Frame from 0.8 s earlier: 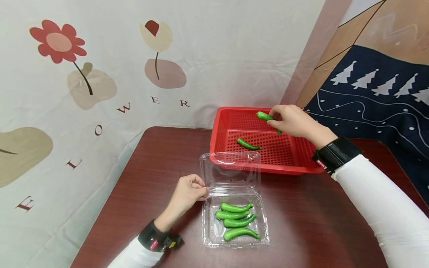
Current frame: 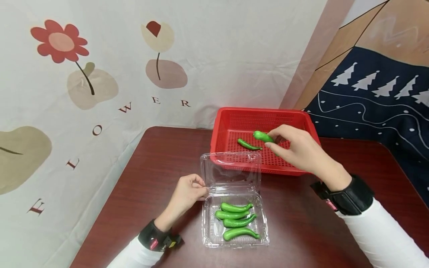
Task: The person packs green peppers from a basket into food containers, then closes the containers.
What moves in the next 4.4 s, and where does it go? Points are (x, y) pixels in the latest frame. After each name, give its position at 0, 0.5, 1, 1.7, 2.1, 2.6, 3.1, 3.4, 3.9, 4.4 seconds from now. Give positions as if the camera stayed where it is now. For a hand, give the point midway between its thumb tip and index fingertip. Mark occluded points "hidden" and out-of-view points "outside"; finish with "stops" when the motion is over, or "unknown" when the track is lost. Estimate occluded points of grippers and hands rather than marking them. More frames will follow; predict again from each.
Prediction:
curved green pepper: (265, 138) (249, 174) (236, 207) (231, 219) (232, 215) (233, 215) stops
right hand: (270, 144) (254, 181) (241, 211) (236, 223) (236, 221) (237, 214) (240, 190) (241, 172) (243, 133) (238, 125)

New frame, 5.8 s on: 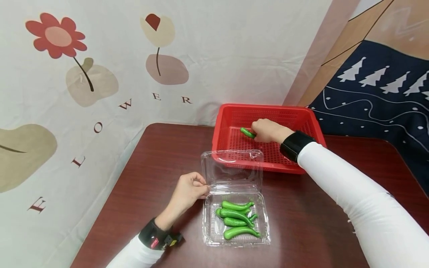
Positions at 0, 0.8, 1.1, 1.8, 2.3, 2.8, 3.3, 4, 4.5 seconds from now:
curved green pepper: (249, 134) (251, 127) (249, 127) (257, 150) (241, 193) (236, 225) (236, 230) (237, 237) (251, 235)
right hand: (257, 140) (259, 135) (258, 135) (261, 159) (247, 197) (242, 228) (244, 233) (243, 235) (252, 212)

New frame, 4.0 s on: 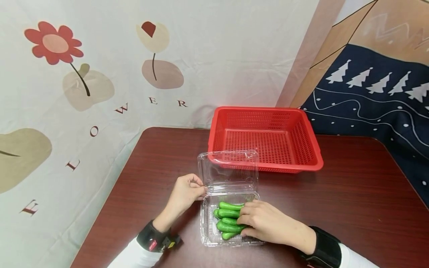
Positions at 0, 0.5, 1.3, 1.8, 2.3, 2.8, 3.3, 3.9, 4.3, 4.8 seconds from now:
curved green pepper: (232, 228) (253, 217) stops
clear plastic clamshell container: (232, 207) (232, 207) (242, 204) (247, 203) (251, 202) (252, 204) (252, 207) stops
left hand: (205, 190) (208, 188) (217, 186) (223, 185) (225, 184) (227, 185) (226, 186) (226, 189) (220, 186) (220, 201)
right hand: (240, 233) (248, 210) (279, 161) (279, 155) (282, 159) (286, 174) (290, 194) (288, 222) (285, 231) (283, 234)

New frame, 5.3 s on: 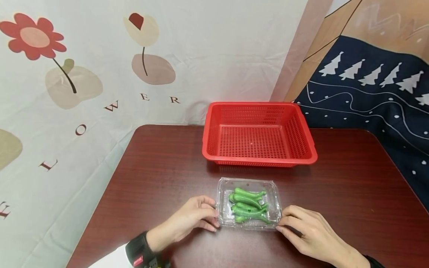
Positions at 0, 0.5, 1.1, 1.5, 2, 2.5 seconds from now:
right hand: (280, 232) (282, 226) (287, 221) (284, 228) (282, 231) (283, 232)

